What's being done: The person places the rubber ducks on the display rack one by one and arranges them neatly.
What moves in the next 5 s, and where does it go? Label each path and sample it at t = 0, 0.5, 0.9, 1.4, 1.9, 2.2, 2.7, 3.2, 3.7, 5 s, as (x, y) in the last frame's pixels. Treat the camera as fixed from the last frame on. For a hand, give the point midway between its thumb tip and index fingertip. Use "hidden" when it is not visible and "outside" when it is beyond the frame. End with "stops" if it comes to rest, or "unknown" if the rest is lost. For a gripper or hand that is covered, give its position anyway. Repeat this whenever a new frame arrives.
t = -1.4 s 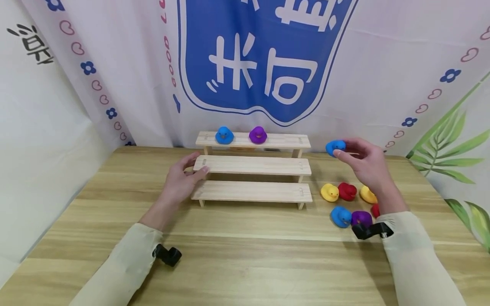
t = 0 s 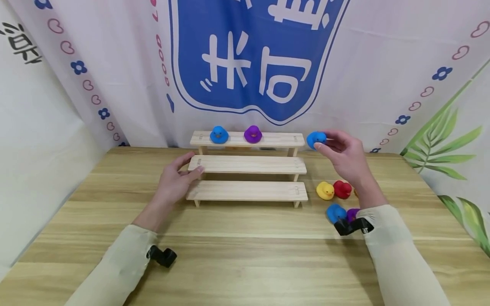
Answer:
blue rubber duck: (316, 140) (304, 135) (294, 132) (286, 135) stops
right hand: (310, 138) (299, 133) (287, 130) (279, 133) (279, 133) (279, 133) (279, 135) (286, 136) (300, 141) (323, 168)

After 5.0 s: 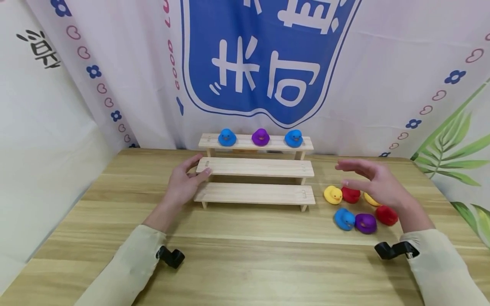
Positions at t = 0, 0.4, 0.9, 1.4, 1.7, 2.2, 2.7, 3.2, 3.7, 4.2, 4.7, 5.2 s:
yellow rubber duck: (333, 195) (333, 195) (333, 195) (332, 195) (332, 194) (333, 194) (333, 191) (334, 184) (335, 177) (335, 173) (332, 171) (325, 168)
right hand: (331, 171) (331, 179) (328, 188) (326, 191) (326, 193) (325, 194) (326, 190) (329, 183) (330, 177) (329, 172) (325, 169) (320, 166)

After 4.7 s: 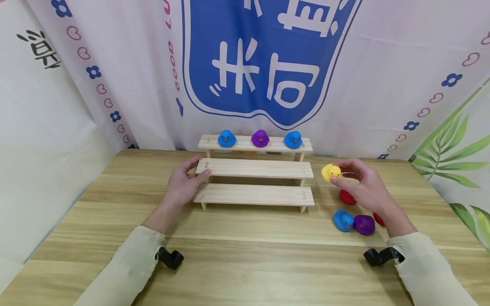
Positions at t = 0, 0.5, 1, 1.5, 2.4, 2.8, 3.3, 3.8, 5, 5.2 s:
yellow rubber duck: (331, 173) (325, 169) (316, 164) (302, 163) (274, 163) (262, 163) (248, 163) (235, 163) (225, 165) (225, 165)
right hand: (324, 170) (320, 167) (311, 164) (296, 162) (266, 163) (255, 163) (240, 162) (228, 162) (217, 163) (217, 163)

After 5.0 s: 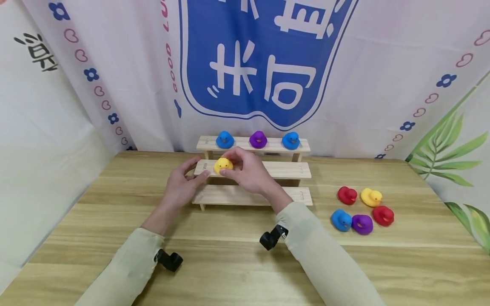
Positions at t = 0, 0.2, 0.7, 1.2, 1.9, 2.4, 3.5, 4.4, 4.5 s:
right hand: (215, 164) (215, 164) (216, 164) (225, 163) (247, 162) (262, 160) (316, 163) (341, 178) (344, 179)

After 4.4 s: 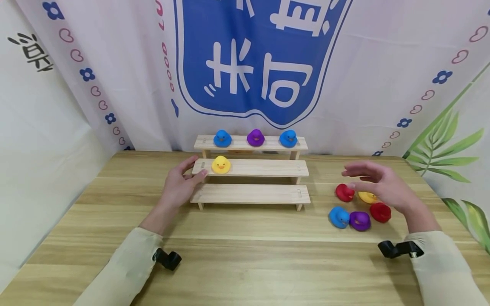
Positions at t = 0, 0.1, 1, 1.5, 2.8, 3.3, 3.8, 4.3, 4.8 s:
red rubber duck: (345, 192) (345, 192) (345, 193) (344, 192) (332, 175) (327, 173) (316, 168) (303, 164) (288, 161)
right hand: (339, 176) (341, 177) (340, 192) (338, 192) (326, 174) (320, 173) (309, 168) (297, 163) (282, 160)

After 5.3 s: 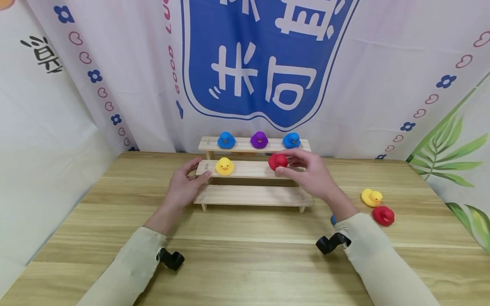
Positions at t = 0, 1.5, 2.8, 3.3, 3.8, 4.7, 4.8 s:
red rubber duck: (278, 162) (259, 166) stops
right hand: (270, 162) (249, 165) (252, 165) (261, 164) (277, 163) (308, 160) (310, 160)

